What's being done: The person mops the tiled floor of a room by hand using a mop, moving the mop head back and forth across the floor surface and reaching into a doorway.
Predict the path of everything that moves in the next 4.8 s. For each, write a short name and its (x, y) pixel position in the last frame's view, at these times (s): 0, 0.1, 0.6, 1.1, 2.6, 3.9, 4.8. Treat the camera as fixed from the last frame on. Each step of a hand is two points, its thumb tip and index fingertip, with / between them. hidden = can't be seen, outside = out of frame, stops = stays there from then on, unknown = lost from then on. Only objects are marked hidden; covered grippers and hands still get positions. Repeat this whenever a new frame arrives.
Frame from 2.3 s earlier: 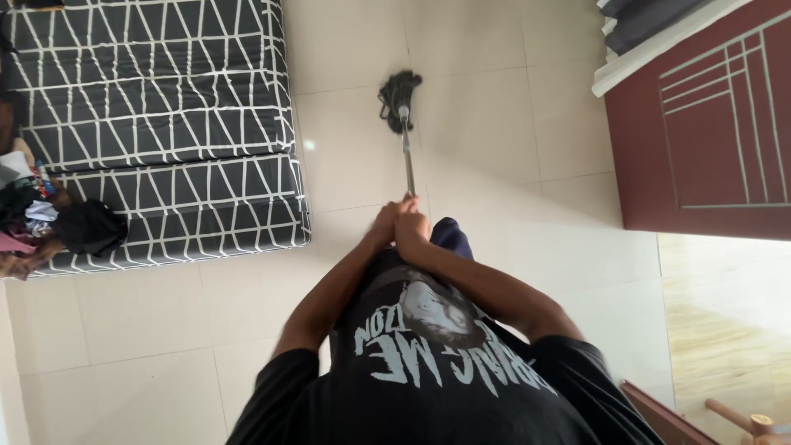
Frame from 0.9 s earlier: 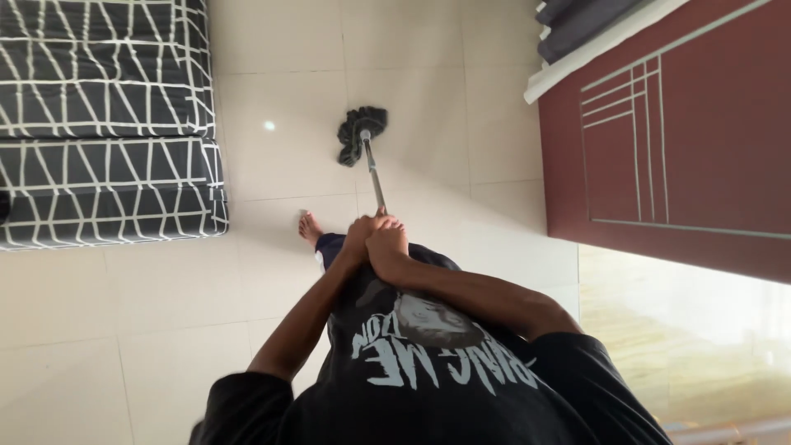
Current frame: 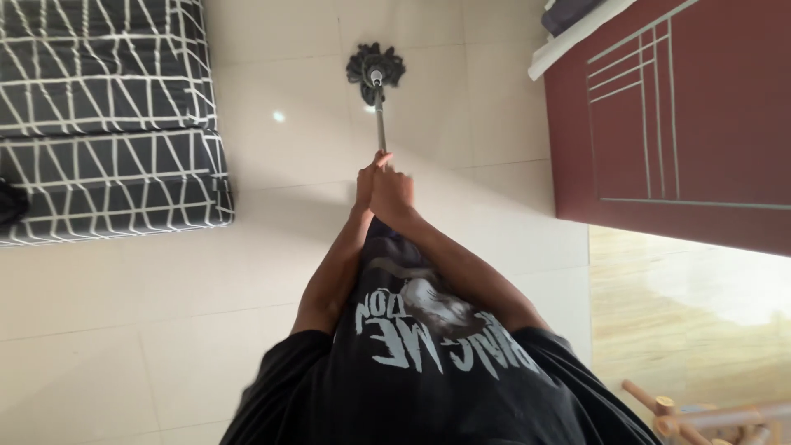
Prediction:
string mop with dark gray head and metal handle: (379, 105) (377, 107) (373, 105) (374, 102) (481, 88) (545, 37) (590, 100)
left hand: (389, 171)/(390, 156) (389, 177)/(392, 164) (390, 166)/(390, 157) (387, 168)/(387, 157) (482, 158)/(480, 135) (525, 119)/(527, 98) (585, 179)/(584, 152)
right hand: (374, 187)/(374, 169) (373, 200)/(369, 190) (360, 180)/(374, 190) (358, 178)/(365, 186) (502, 169)/(504, 175) (555, 106)/(561, 116) (617, 192)/(623, 168)

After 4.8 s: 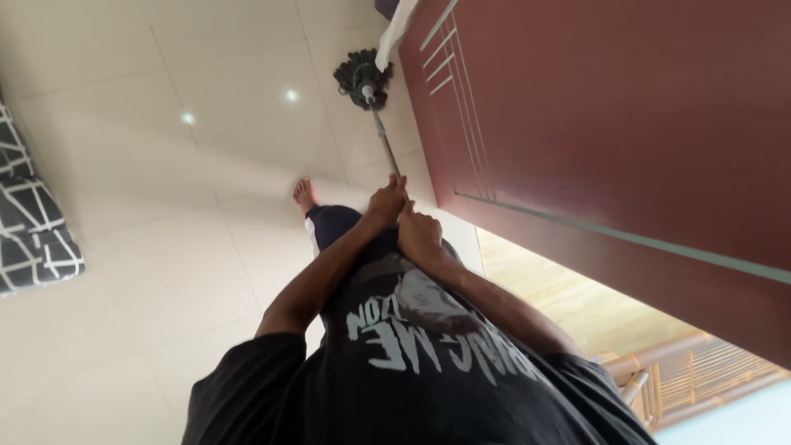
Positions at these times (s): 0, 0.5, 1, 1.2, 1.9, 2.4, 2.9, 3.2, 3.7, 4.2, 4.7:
string mop with dark gray head and metal handle: (379, 126) (404, 148) (407, 152) (410, 191) (414, 227) (418, 221) (432, 264) (431, 208) (415, 219) (385, 252) (335, 284)
left hand: (405, 202)/(401, 175) (410, 216)/(408, 203) (392, 255)/(397, 254) (375, 290)/(381, 285) (394, 319)/(399, 318) (417, 308)/(423, 299) (447, 295)/(451, 292) (437, 300)/(463, 285) (446, 280)/(446, 283) (412, 314)/(417, 313) (364, 346)/(366, 346)
right hand: (408, 228)/(415, 200) (438, 243)/(443, 217) (438, 227)/(442, 213) (438, 281)/(443, 261) (443, 310)/(448, 290) (445, 292)/(448, 273) (460, 333)/(463, 327) (460, 289)/(461, 277) (438, 285)/(436, 282) (405, 323)/(408, 310) (361, 352)/(365, 340)

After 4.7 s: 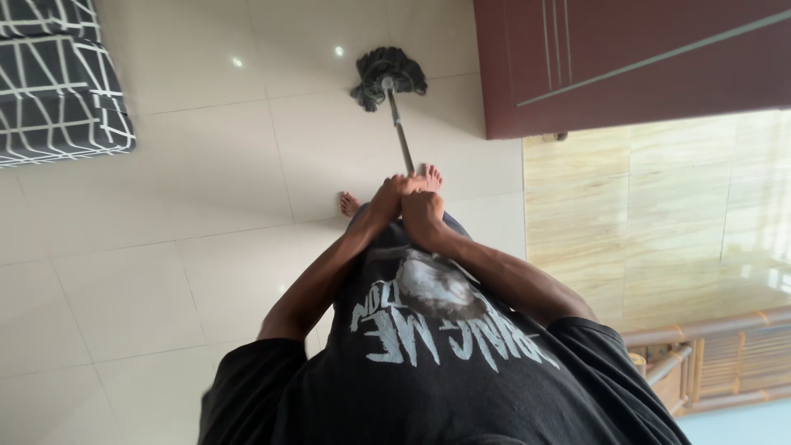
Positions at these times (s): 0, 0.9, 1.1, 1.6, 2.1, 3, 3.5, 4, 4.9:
string mop with dark gray head and metal handle: (397, 117) (332, 81) (327, 116) (305, 81) (260, 71) (205, 121) (206, 69) (157, 26) (88, 89)
left hand: (418, 187)/(420, 189) (358, 159)/(364, 162) (358, 187)/(362, 181) (339, 152)/(347, 160) (297, 149)/(297, 147) (230, 199)/(235, 201) (233, 152)/(247, 151) (195, 104)/(209, 104) (113, 179)/(124, 177)
right hand: (410, 205)/(415, 196) (357, 180)/(361, 172) (356, 206)/(360, 190) (346, 187)/(347, 172) (309, 167)/(313, 164) (240, 225)/(247, 221) (249, 173)/(256, 164) (220, 131)/(225, 123) (143, 196)/(151, 182)

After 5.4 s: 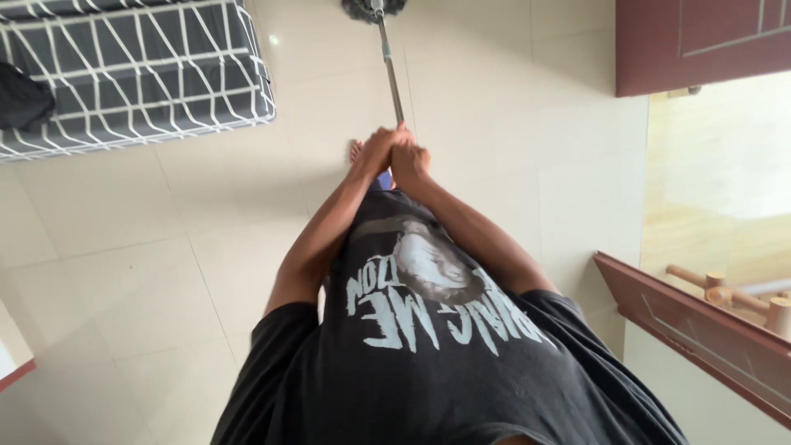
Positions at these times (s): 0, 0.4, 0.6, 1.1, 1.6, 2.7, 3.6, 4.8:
string mop with dark gray head and metal handle: (386, 52) (396, 97) (375, 99) (317, 97) (252, 100) outside outside (266, 80)
left hand: (408, 146)/(410, 151) (408, 175)/(411, 169) (392, 176)/(399, 182) (352, 192)/(356, 188) (278, 178)/(285, 174) (263, 92)/(250, 42) (173, 79)/(186, 67) (254, 138)/(266, 121)
right hand: (398, 167)/(401, 159) (403, 190)/(405, 181) (385, 209)/(387, 197) (352, 199)/(355, 190) (285, 186)/(288, 175) (224, 83)/(227, 56) (105, 71)/(116, 80) (181, 140)/(186, 156)

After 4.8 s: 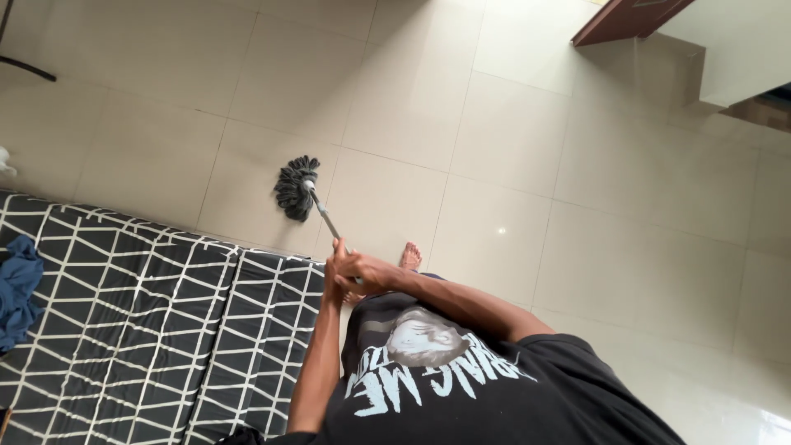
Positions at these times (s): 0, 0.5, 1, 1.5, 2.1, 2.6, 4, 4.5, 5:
string mop with dark gray head and metal handle: (321, 208) (345, 193) (346, 163) (350, 74) outside outside outside outside outside
left hand: (354, 248)/(345, 235) (381, 238)/(369, 217) (399, 199)/(372, 178) (407, 110)/(375, 90) (436, 69)/(422, 40) (441, 11)/(436, 4) outside outside outside
right hand: (339, 280)/(351, 286) (370, 256)/(372, 256) (393, 213)/(396, 209) (405, 97)/(406, 103) (435, 71)/(443, 50) (452, 29)/(459, 5) outside (408, 15)/(417, 3) (405, 28)/(416, 8)

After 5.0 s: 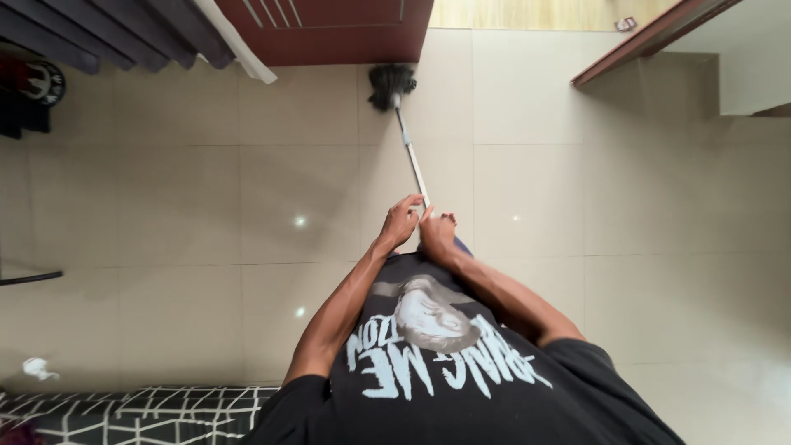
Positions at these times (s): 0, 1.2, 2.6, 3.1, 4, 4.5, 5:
string mop with dark gray head and metal handle: (407, 138) (416, 126) (436, 189) (421, 187) (399, 203) (400, 232) (402, 261)
left hand: (410, 211)/(419, 196) (431, 229)/(435, 209) (463, 247)/(462, 248) (451, 247)/(451, 245) (417, 268)/(423, 272) (422, 301)/(418, 296) (419, 319)/(417, 312)
right hand: (426, 232)/(432, 207) (442, 214)/(447, 194) (454, 260)/(451, 243) (443, 265)/(442, 250) (410, 290)/(413, 274) (407, 311)/(411, 296) (408, 316)/(414, 299)

